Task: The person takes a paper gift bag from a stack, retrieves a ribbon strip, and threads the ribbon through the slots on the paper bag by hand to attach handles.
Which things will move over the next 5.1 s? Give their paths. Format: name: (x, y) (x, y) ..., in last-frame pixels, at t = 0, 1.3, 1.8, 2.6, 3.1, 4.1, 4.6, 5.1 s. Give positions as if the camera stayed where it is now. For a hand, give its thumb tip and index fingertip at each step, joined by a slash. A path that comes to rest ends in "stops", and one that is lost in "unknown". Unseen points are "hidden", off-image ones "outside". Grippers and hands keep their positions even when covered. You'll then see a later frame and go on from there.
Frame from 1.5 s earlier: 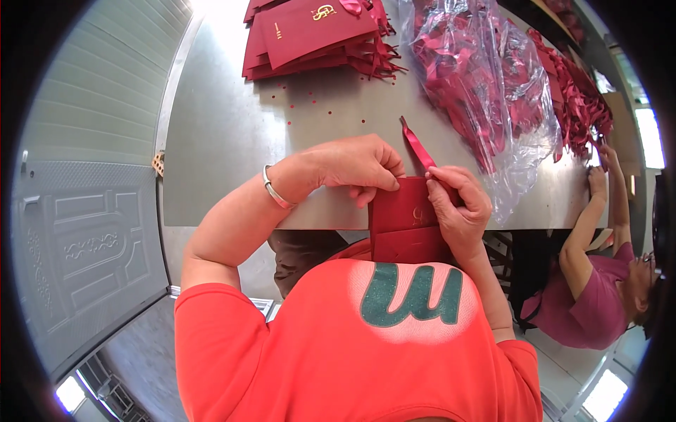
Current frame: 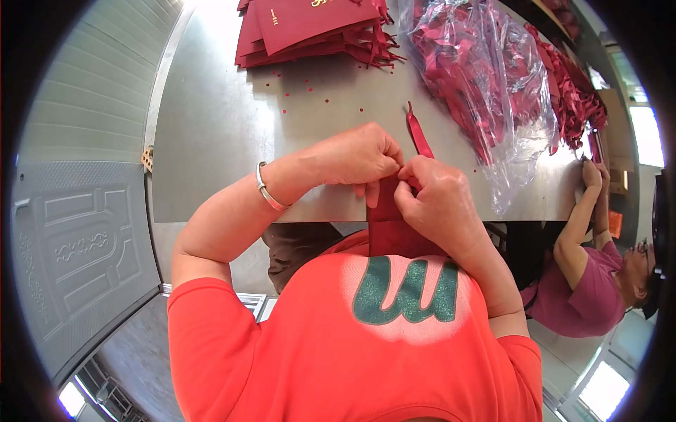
red paper gift bag with gold logo: (399, 219) (418, 219) (412, 218) (409, 213) (407, 212) (404, 210) (401, 214) (407, 215)
pink satin ribbon strip: (419, 142) (444, 213) (431, 227) (422, 150) (425, 145) (421, 149) (413, 144) (423, 142)
left hand: (396, 166)/(401, 181) (394, 184)/(400, 175) (395, 189)/(405, 192) (387, 186)/(393, 173) (387, 180)/(393, 167) (381, 172)/(393, 164) (424, 170)/(409, 169) (427, 170)/(414, 169)
right hand: (407, 181)/(409, 175) (410, 179)/(398, 169) (408, 172)/(403, 152) (432, 90)/(431, 80) (444, 172)/(446, 160) (448, 162)/(451, 155) (427, 164)/(436, 168) (435, 150)/(436, 158)

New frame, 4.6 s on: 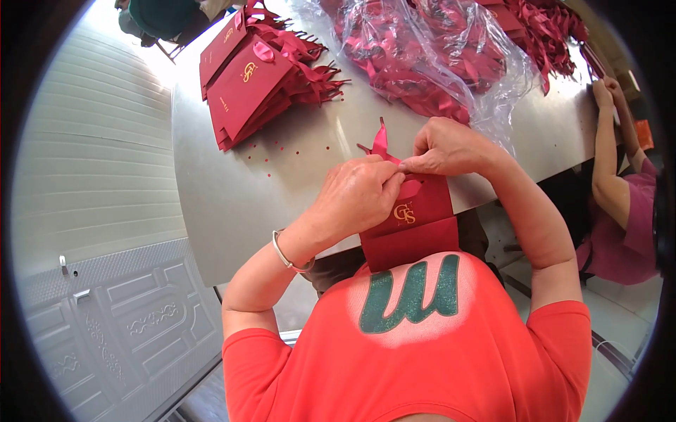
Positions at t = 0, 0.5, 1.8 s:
left hand: (400, 178)/(390, 181) (401, 176)/(393, 179) (364, 140)/(350, 142)
right hand: (408, 167)/(423, 166) (413, 149)/(420, 156) (397, 115)/(401, 111)

